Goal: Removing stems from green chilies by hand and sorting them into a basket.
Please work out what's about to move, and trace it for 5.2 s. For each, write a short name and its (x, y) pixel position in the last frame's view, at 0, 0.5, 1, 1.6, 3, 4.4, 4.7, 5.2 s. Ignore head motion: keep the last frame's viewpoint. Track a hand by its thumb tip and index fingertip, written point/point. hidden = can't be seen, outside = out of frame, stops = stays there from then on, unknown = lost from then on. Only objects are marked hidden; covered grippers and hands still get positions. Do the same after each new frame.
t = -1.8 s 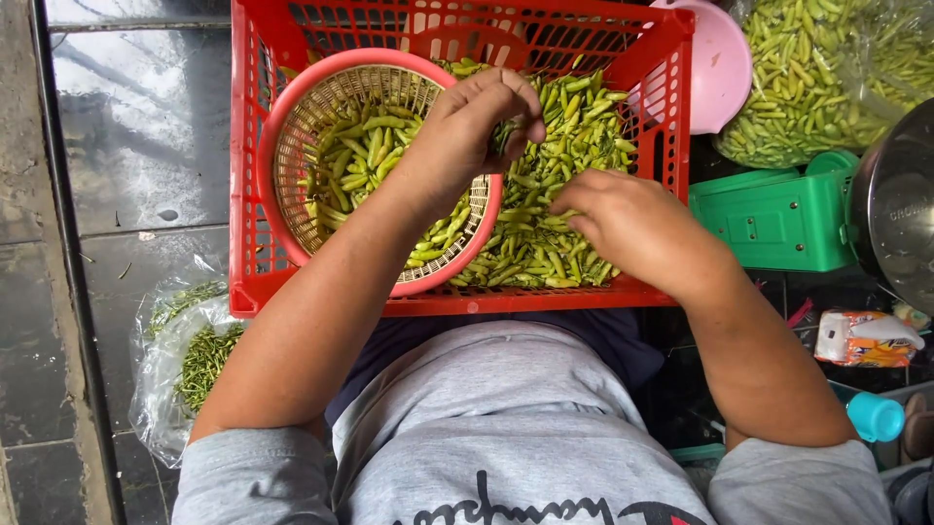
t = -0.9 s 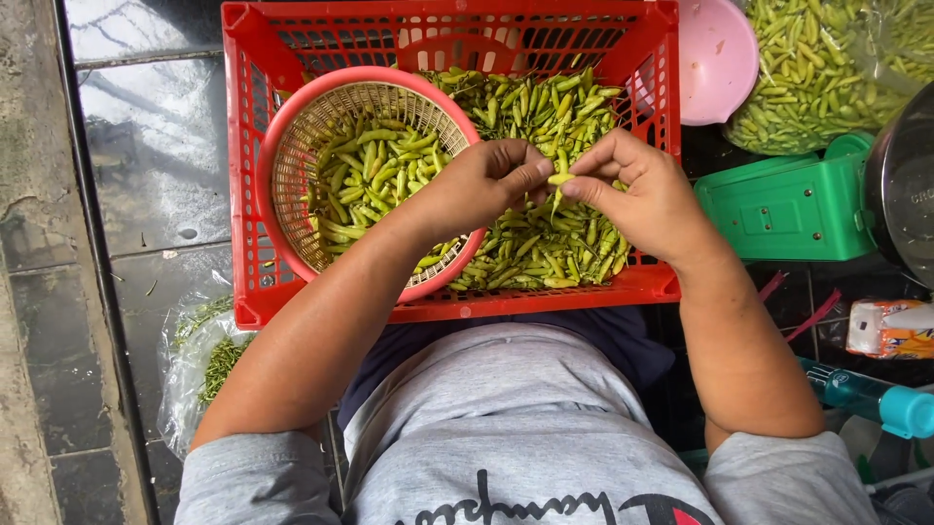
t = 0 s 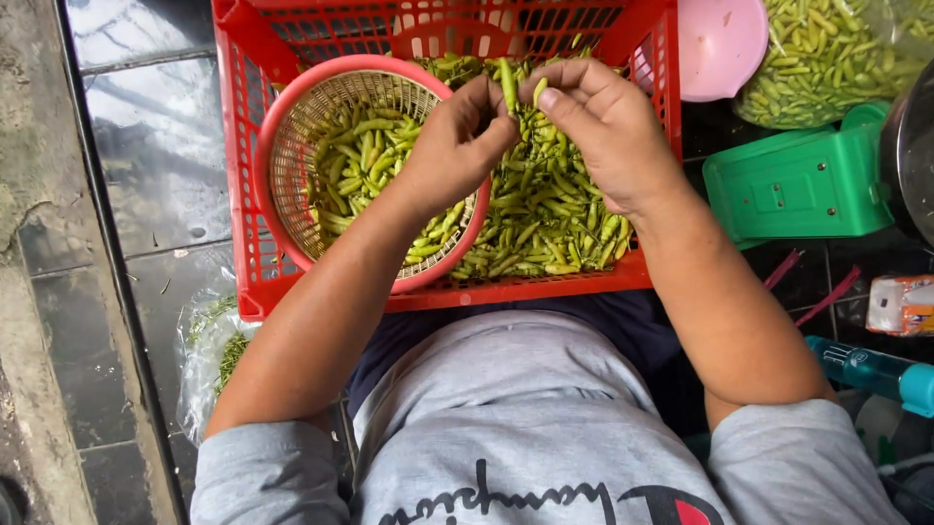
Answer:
green chili: (508, 85) (522, 91) (529, 96) hidden hidden hidden hidden hidden
green chili: (540, 92) (537, 114) (536, 121) (543, 145) hidden hidden hidden hidden
left hand: (509, 132)/(506, 132) (523, 140)/(521, 142) (517, 143)/(519, 139) (524, 174)/(528, 174) (526, 174)/(520, 187) (526, 143)/(524, 144) (521, 142)/(519, 155) (437, 85)/(438, 98)
right hand: (545, 111)/(535, 90) (546, 122)/(539, 106) (554, 124)/(541, 108) (556, 112)/(550, 133) (542, 199)/(539, 193) (527, 177)/(529, 165) (526, 183)/(525, 168) (473, 192)/(434, 150)

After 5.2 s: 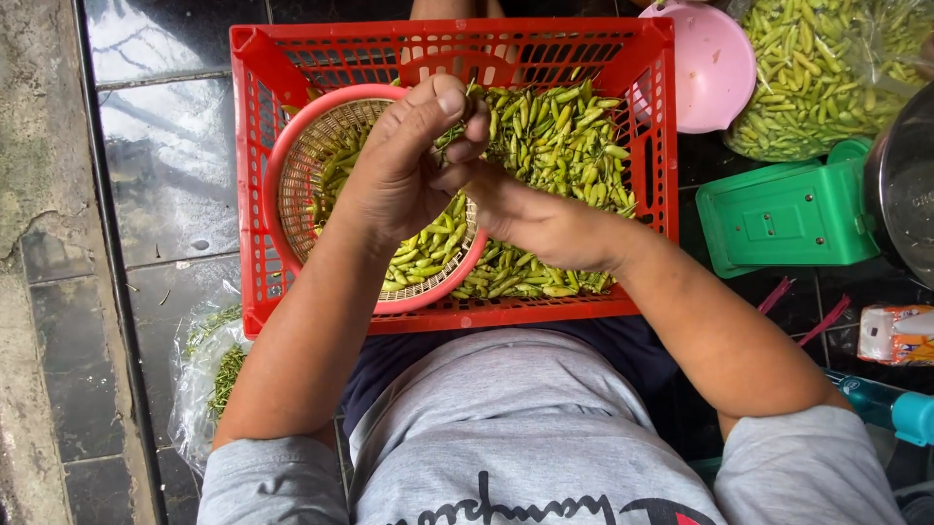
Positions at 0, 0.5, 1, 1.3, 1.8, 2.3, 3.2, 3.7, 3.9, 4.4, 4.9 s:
green chili: hidden hidden hidden hidden hidden hidden hidden hidden hidden (573, 199) (603, 174)
bunch of chili stems: (455, 128) (472, 149) hidden hidden hidden hidden hidden hidden hidden hidden hidden
left hand: (454, 104)/(455, 117) (481, 128)/(509, 92) (509, 179)/(515, 193) (536, 206)/(518, 219) (444, 82)/(461, 108) (498, 132)/(505, 156) (563, 198)/(563, 205) (560, 199)/(552, 213) (581, 229)/(577, 236) (524, 198)/(544, 199) (554, 208)/(553, 221)
right hand: (482, 207)/(445, 165) (513, 245)/(519, 231) (547, 203)/(534, 196) (548, 195)/(538, 184) (522, 200)/(505, 146) (544, 218)/(527, 215) (592, 163)/(599, 168) (585, 145)/(585, 163) (582, 143)/(576, 151) (568, 207)/(553, 197) (569, 182)/(575, 176)

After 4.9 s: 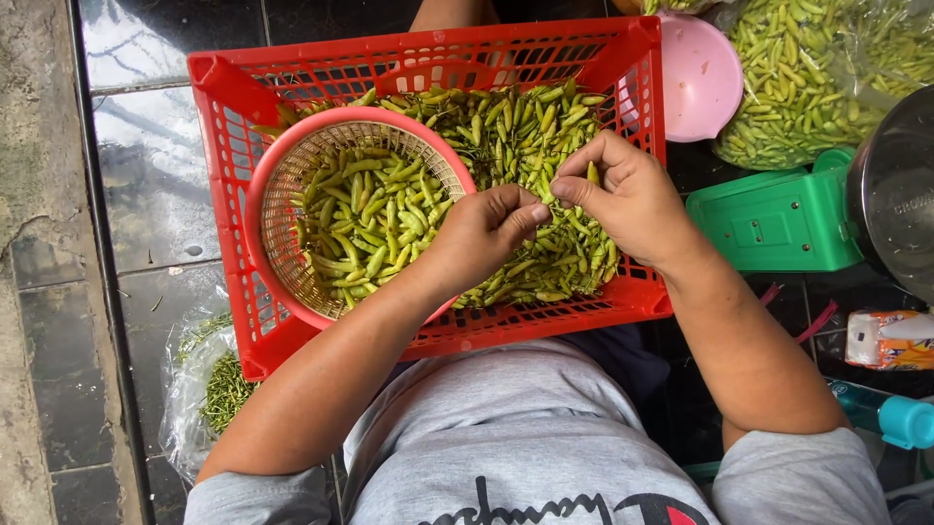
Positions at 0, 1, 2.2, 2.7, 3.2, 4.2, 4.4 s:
green chili: hidden hidden (555, 174) (567, 122) hidden hidden hidden
left hand: (543, 211)/(542, 224) (483, 165)/(506, 164) (530, 178)/(532, 203) (522, 179)/(524, 189) (458, 124)/(471, 140) (464, 123)/(474, 136) (462, 135)/(477, 135)
right hand: (558, 184)/(564, 176) (508, 193)/(516, 183) (559, 174)/(546, 167) (580, 112)/(561, 107) (563, 273)/(516, 235) (546, 180)/(511, 109) (555, 137)/(537, 101)

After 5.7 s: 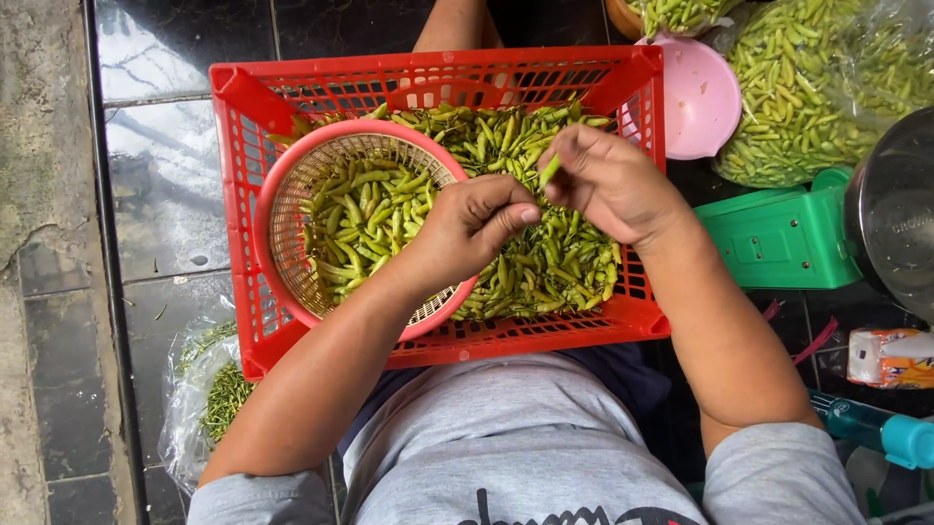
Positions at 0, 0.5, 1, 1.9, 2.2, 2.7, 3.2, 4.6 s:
green chili: (550, 169) (567, 166) (584, 162) (565, 181) hidden hidden hidden hidden
left hand: (538, 209)/(532, 224) (499, 184)/(516, 193) (534, 197)/(532, 209) (523, 185)/(532, 204) (484, 145)/(494, 163) (527, 191)/(508, 184) (506, 180)/(504, 192) (433, 123)/(455, 126)
right hand: (563, 138)/(553, 151) (550, 187)/(559, 168) (555, 171)/(548, 159) (550, 150)/(535, 154) (515, 206)/(522, 196) (524, 189)/(519, 178) (528, 184)/(520, 172) (543, 141)/(538, 150)

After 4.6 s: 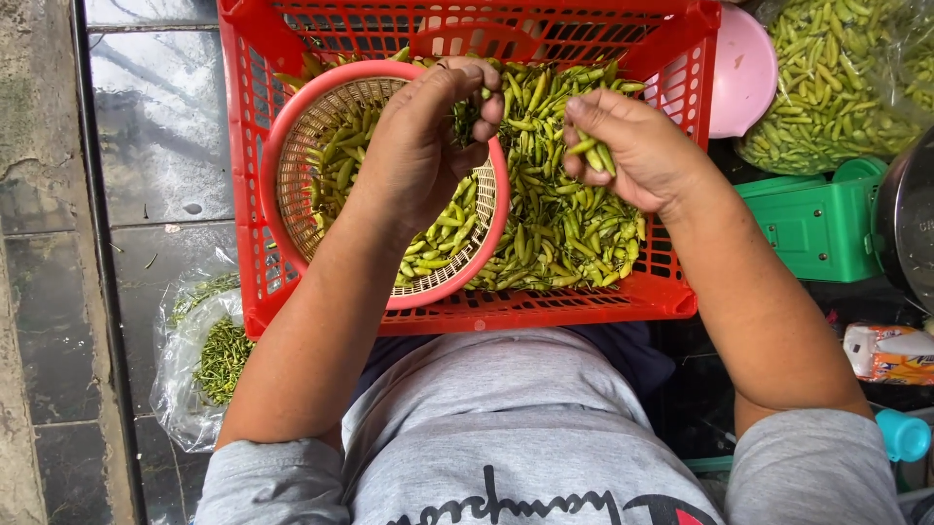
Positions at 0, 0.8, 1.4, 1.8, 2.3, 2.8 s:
bunch of chili stems: (467, 114) (412, 83) (431, 94) (502, 152) (509, 161) (525, 179)
left hand: (466, 74)/(489, 80) (399, 47)/(421, 43) (430, 55)/(453, 57) (503, 111)/(520, 137) (527, 122)/(532, 154) (533, 124)/(559, 169)
right hand: (575, 106)/(567, 117) (473, 210)/(479, 206) (514, 192)/(517, 191) (540, 130)/(536, 112) (557, 185)/(557, 184) (582, 176)/(575, 158)

